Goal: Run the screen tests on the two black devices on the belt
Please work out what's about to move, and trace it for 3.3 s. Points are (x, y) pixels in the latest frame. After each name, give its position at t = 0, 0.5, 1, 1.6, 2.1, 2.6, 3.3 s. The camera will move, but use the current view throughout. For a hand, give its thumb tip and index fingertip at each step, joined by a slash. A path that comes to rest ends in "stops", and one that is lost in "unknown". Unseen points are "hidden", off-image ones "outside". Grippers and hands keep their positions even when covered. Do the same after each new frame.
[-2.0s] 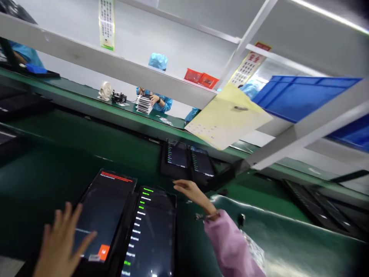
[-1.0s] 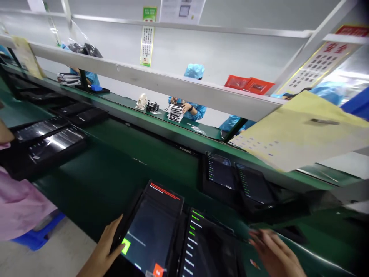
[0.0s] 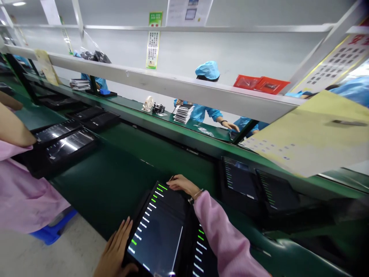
left hand: (128, 256)/(131, 224) (131, 250)/(135, 223) (137, 226)/(142, 208) (134, 235)/(134, 212) (132, 236)/(133, 212) (133, 232)/(133, 208) (142, 228)/(134, 204)
right hand: (166, 182)/(168, 183) (188, 236)/(182, 218) outside outside/(218, 264) outside/(235, 269) outside/(258, 270) outside/(246, 261)

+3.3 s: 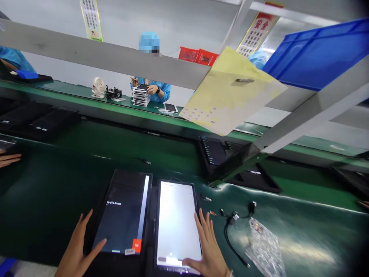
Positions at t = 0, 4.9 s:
left hand: (100, 233)/(89, 211) (110, 224)/(104, 200)

